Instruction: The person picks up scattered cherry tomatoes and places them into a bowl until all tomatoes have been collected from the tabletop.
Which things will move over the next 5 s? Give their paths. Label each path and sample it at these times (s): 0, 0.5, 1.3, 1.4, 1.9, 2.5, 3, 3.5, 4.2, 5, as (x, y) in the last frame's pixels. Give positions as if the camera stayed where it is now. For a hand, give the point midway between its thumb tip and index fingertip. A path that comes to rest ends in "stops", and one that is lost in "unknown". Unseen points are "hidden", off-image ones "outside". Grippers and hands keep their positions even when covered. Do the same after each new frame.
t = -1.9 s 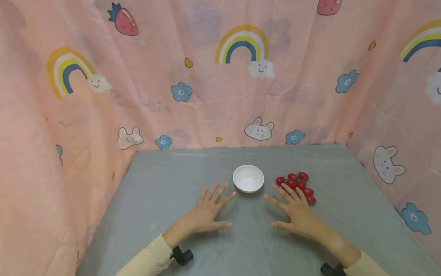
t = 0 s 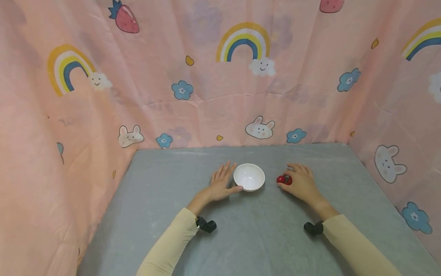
red cherry tomato: (280, 179) (281, 179) (280, 177) (280, 176) (275, 170) (263, 166) (253, 168) (249, 171) (246, 178) (246, 178)
right hand: (286, 179) (286, 180) (285, 178) (285, 177) (280, 171) (269, 167) (259, 169) (256, 171) (256, 172) (271, 169)

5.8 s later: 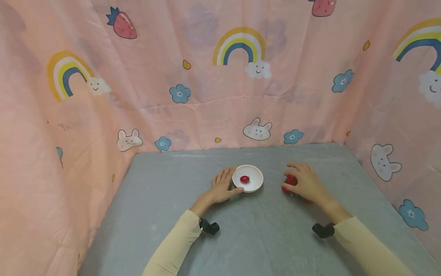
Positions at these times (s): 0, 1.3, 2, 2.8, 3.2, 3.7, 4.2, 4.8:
red cherry tomato: (285, 189) (286, 187) (285, 185) (277, 176) (271, 170) (261, 169) (256, 172) (255, 174)
right hand: (288, 179) (290, 186) (288, 185) (281, 176) (275, 171) (265, 170) (261, 172) (260, 175)

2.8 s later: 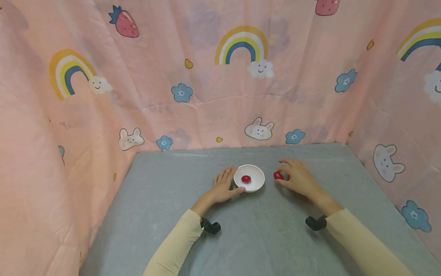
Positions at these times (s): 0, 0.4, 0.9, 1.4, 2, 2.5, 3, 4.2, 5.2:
red cherry tomato: (278, 176) (273, 170) (262, 169) (257, 172) (257, 174) (255, 183) stops
right hand: (282, 176) (277, 171) (267, 170) (262, 172) (261, 175) (263, 172) (273, 169) (297, 178) (297, 183)

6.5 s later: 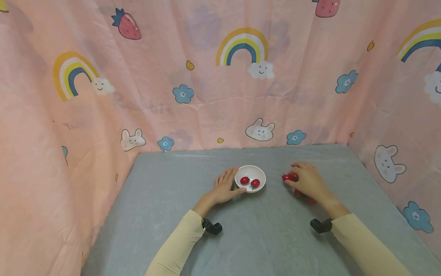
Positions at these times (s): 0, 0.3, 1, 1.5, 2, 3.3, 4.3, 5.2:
red cherry tomato: (287, 178) (280, 173) (260, 168) (255, 171) (253, 173) (252, 179) stops
right hand: (292, 178) (286, 175) (266, 169) (261, 171) (259, 173) (278, 169) (298, 174) (300, 176)

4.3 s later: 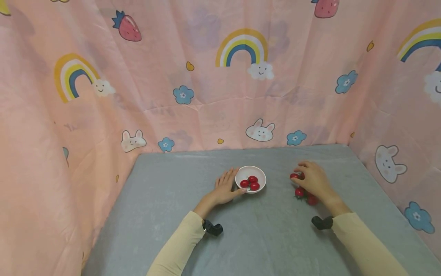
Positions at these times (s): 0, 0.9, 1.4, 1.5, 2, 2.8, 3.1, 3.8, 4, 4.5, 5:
red cherry tomato: (294, 177) (294, 177) (292, 177) (292, 177) (291, 178) (275, 172) (265, 170) (249, 171) (246, 171) (244, 175) (244, 176)
right hand: (298, 174) (301, 177) (298, 177) (297, 178) (295, 178) (279, 172) (269, 170) (253, 171) (250, 171) (251, 171) (259, 169)

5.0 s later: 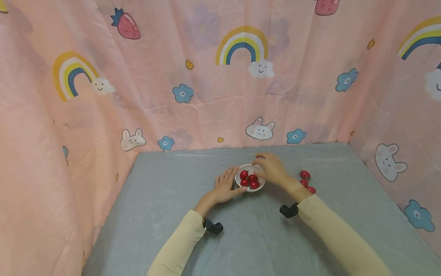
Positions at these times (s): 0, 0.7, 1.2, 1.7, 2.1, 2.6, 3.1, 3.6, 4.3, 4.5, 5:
red cherry tomato: (305, 176) (305, 176) (305, 176) (305, 176) (305, 175) (304, 175) (305, 174) (293, 169) (265, 167) (259, 168) (255, 168)
right hand: (259, 168) (290, 168) (307, 170) (310, 173) (310, 174) (310, 174) (311, 174) (299, 170) (270, 167) (265, 169) (259, 168)

